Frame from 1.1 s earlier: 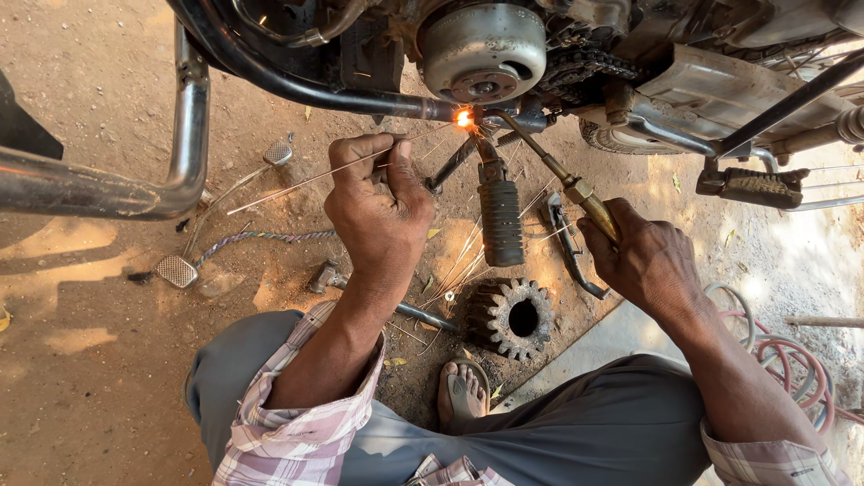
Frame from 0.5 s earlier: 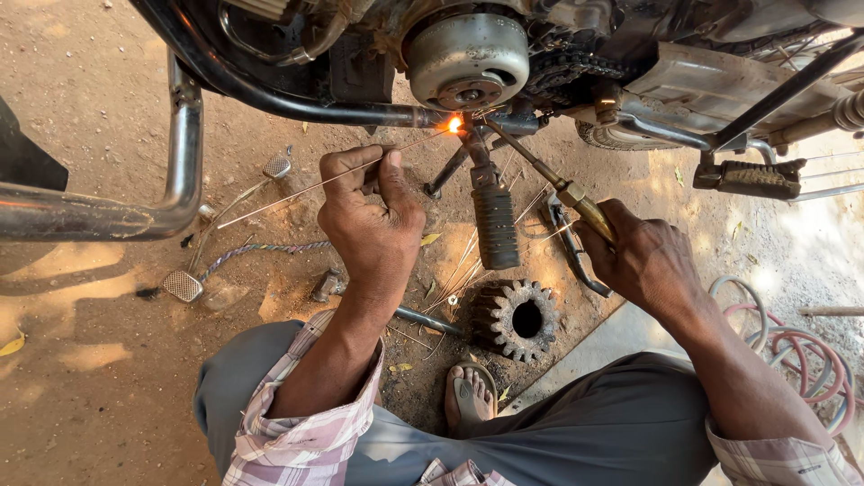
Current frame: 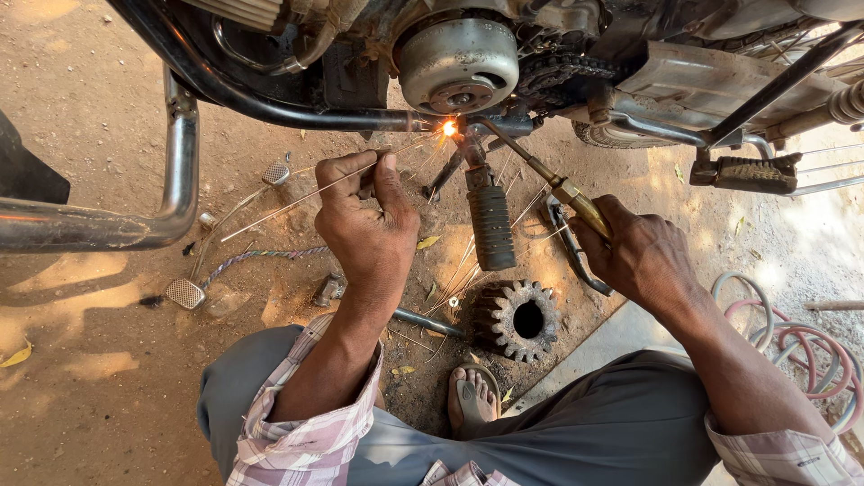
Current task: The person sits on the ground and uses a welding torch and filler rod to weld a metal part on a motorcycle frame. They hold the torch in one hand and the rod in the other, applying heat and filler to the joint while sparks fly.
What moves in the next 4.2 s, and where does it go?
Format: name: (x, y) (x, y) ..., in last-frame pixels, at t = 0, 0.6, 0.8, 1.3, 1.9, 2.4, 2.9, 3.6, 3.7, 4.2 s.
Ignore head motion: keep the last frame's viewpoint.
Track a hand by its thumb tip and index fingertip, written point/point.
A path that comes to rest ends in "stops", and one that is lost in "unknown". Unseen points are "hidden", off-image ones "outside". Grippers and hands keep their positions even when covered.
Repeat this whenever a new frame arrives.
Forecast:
brass gas welding torch: (564, 189) (564, 190) (564, 192) (564, 193) (593, 187) (586, 197) (588, 191) (582, 187) (584, 187) (605, 167)
thin metal filler rod: (331, 184) (333, 184) (328, 184) (328, 182) (334, 214) (426, 272) (423, 273) (428, 284) (428, 284) hidden
left hand: (393, 160)/(374, 159) (392, 159)/(373, 159) (392, 160)/(372, 160) (390, 161)/(371, 160) (379, 212)/(377, 216) (405, 309)/(412, 296) (408, 309)/(403, 302) outside outside outside
right hand: (576, 227)/(593, 218) (575, 227)/(592, 216) (576, 228)/(593, 218) (576, 228)/(595, 218) (599, 229)/(614, 224) (601, 232)/(612, 222) (599, 226)/(609, 221) (593, 223)/(606, 208) (593, 223)/(608, 207) (581, 200)/(600, 181)

